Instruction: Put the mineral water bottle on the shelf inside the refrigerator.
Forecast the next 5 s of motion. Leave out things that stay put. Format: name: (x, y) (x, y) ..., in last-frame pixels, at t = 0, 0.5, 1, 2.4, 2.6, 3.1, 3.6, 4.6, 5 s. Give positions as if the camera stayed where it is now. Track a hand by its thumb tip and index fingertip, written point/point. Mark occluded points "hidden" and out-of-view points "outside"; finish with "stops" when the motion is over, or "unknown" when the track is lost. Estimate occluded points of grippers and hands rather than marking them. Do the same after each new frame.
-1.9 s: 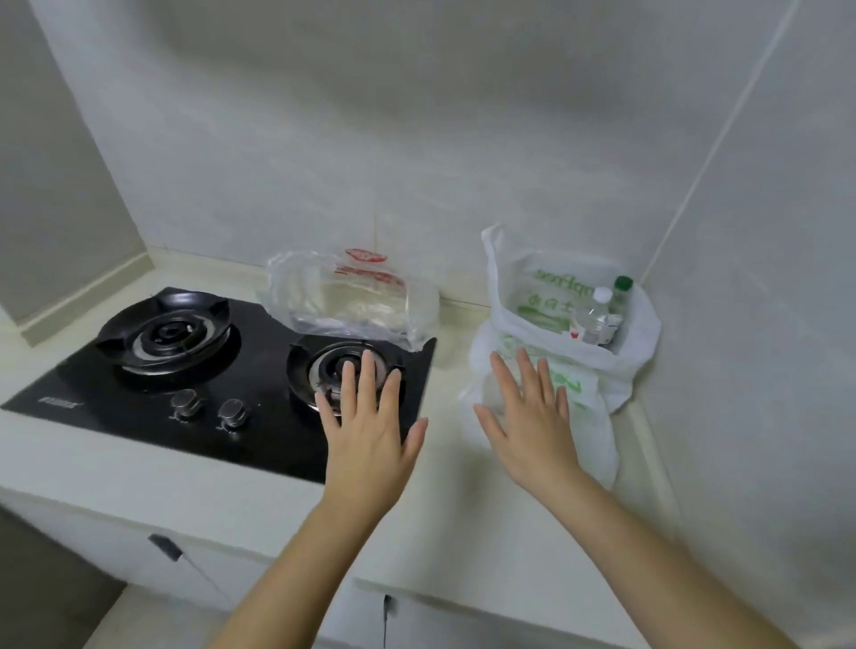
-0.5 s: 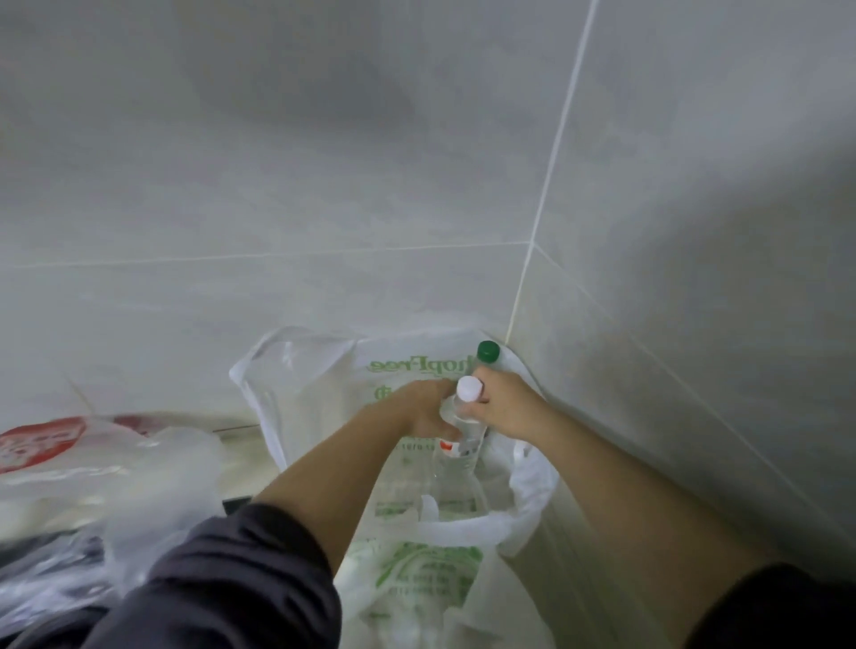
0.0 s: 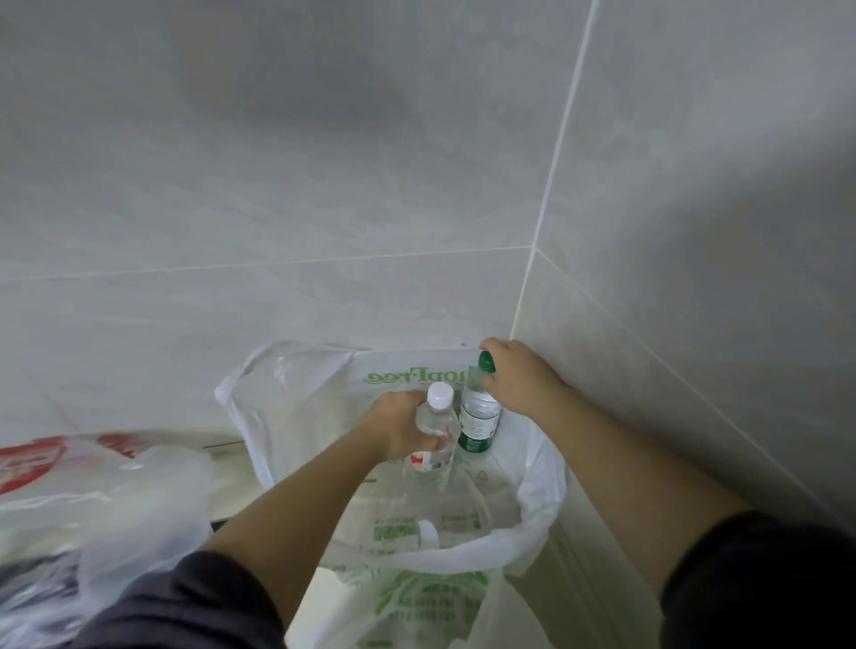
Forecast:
white-capped water bottle: (431, 448) (423, 455) (414, 463) hidden hidden hidden outside hidden hidden
green-capped water bottle: (480, 408) (479, 412) (480, 415) hidden hidden hidden outside hidden hidden
left hand: (447, 440)/(433, 401) (446, 415)/(424, 392) (433, 404)/(417, 389) outside outside outside outside unknown
right hand: (486, 372)/(482, 345) (479, 366)/(489, 357) (466, 362)/(480, 362) outside outside outside outside unknown

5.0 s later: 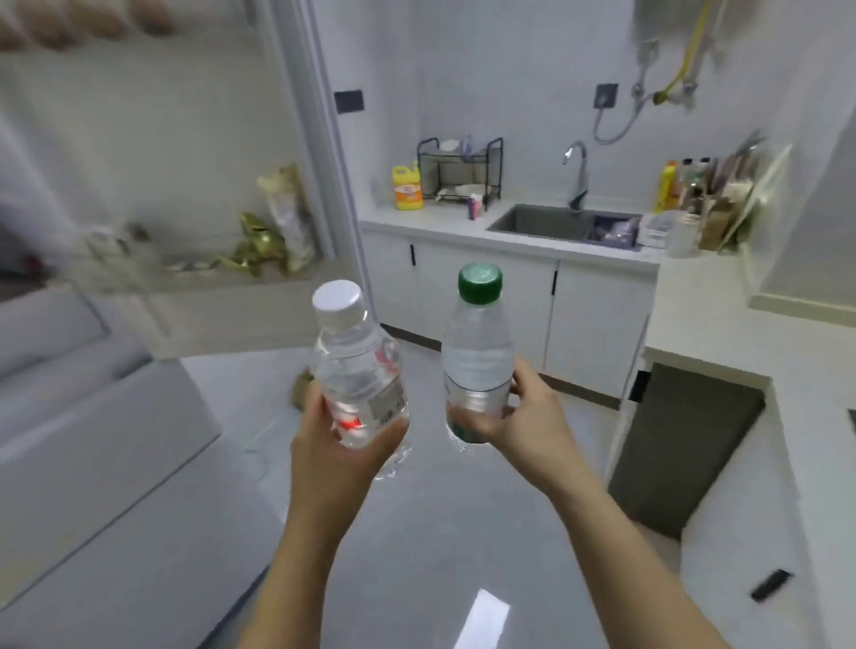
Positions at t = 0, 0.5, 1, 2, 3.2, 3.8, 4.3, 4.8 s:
white-capped water bottle: (361, 385) (95, 512) (20, 558) outside outside outside outside outside
green-capped water bottle: (477, 361) (232, 398) (157, 429) outside outside outside outside outside
left hand: (411, 428)/(361, 371) (192, 512)/(94, 503) (127, 552)/outside outside outside outside outside outside
right hand: (452, 415)/(472, 364) (229, 473)/(227, 402) (163, 505)/(147, 437) outside outside outside outside outside

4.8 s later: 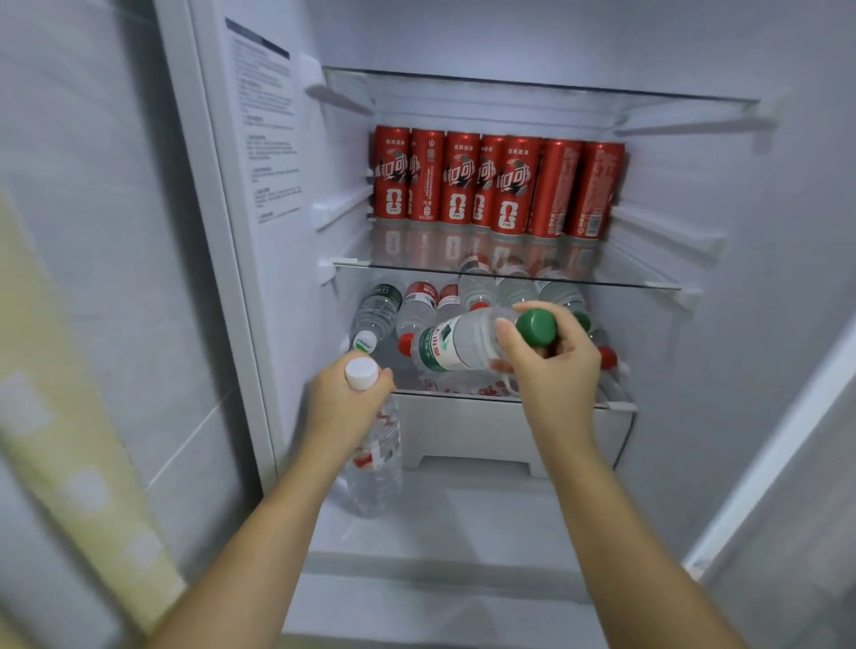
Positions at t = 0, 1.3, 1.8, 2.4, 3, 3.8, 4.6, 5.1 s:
white-capped water bottle: (370, 448) (361, 446) (359, 458) (391, 387) (389, 320) (390, 285) (402, 277) (397, 286)
green-capped water bottle: (475, 340) (437, 286) stops
left hand: (387, 372)/(373, 384) (381, 376)/(368, 383) (403, 442)/(385, 422) (395, 422)/(422, 369) (365, 376)/(410, 361) (370, 330)/(408, 289) (380, 312)/(406, 263) (440, 330)/(392, 279)
right hand: (503, 324)/(512, 316) (433, 314)/(428, 283) (455, 383)/(451, 365) (477, 405)/(452, 389) (475, 406)/(451, 388) (482, 407)/(455, 385) (483, 403)/(460, 383) (509, 352)/(556, 309)

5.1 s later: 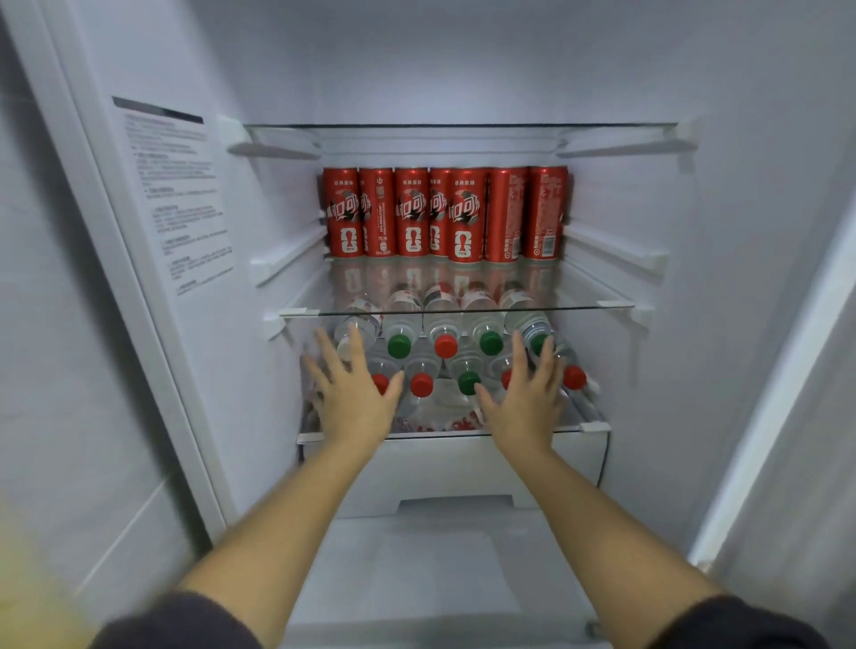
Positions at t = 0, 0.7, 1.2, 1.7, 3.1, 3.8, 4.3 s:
left hand: (403, 369)/(349, 322) (415, 356)/(361, 334) (442, 380)/(425, 328) (426, 392)/(433, 329) (386, 419)/(344, 388) outside/(344, 571) outside
right hand: (477, 383)/(518, 335) (472, 352)/(520, 327) (498, 357)/(548, 333) (502, 361)/(552, 338) (524, 388)/(569, 371) outside/(541, 567) outside

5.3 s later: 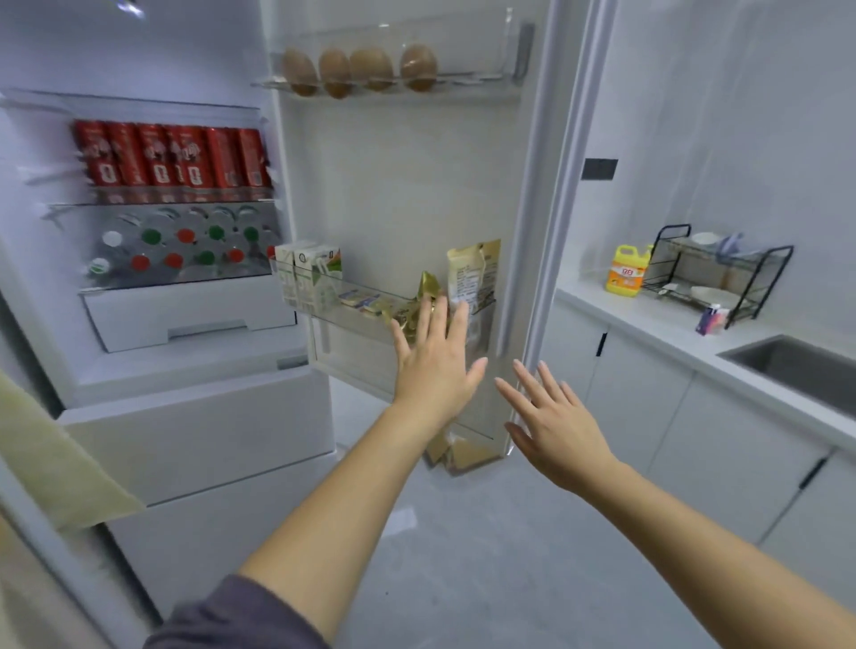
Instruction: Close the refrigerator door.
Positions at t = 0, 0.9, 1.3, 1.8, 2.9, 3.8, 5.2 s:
white refrigerator door: (421, 201) (390, 220) (304, 217) (161, 176) (104, 148) (123, 126) (103, 135)
yellow checkered cloth: (47, 462) (47, 462) (47, 462) (47, 462) outside outside hidden
left hand: (483, 350)/(460, 295) (350, 375)/(335, 340) (232, 380)/(196, 328) (132, 329)/(23, 270) outside outside unknown
right hand: (506, 426)/(500, 380) (500, 345)/(458, 310) (384, 216)/(304, 190) (129, 215)/(19, 195) (60, 237)/outside (76, 223)/outside (65, 243)/outside

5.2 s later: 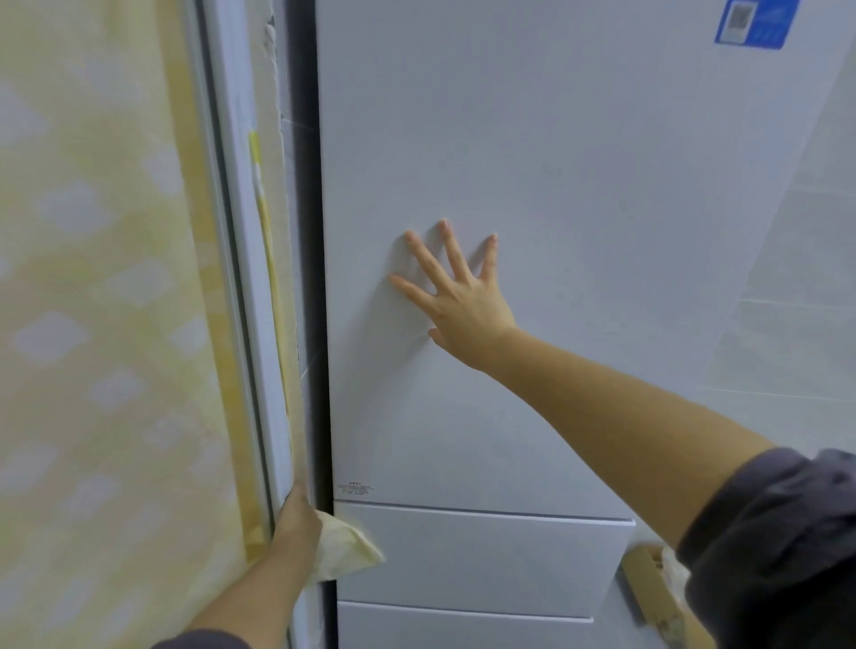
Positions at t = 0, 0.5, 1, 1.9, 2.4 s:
yellow checkered cloth: hidden hidden (309, 524) (300, 445) (300, 445)
right hand: (434, 326)/(397, 267) (432, 332)/(396, 267) (430, 340)/(394, 268) (486, 343)/(441, 272) (515, 329)/(518, 227)

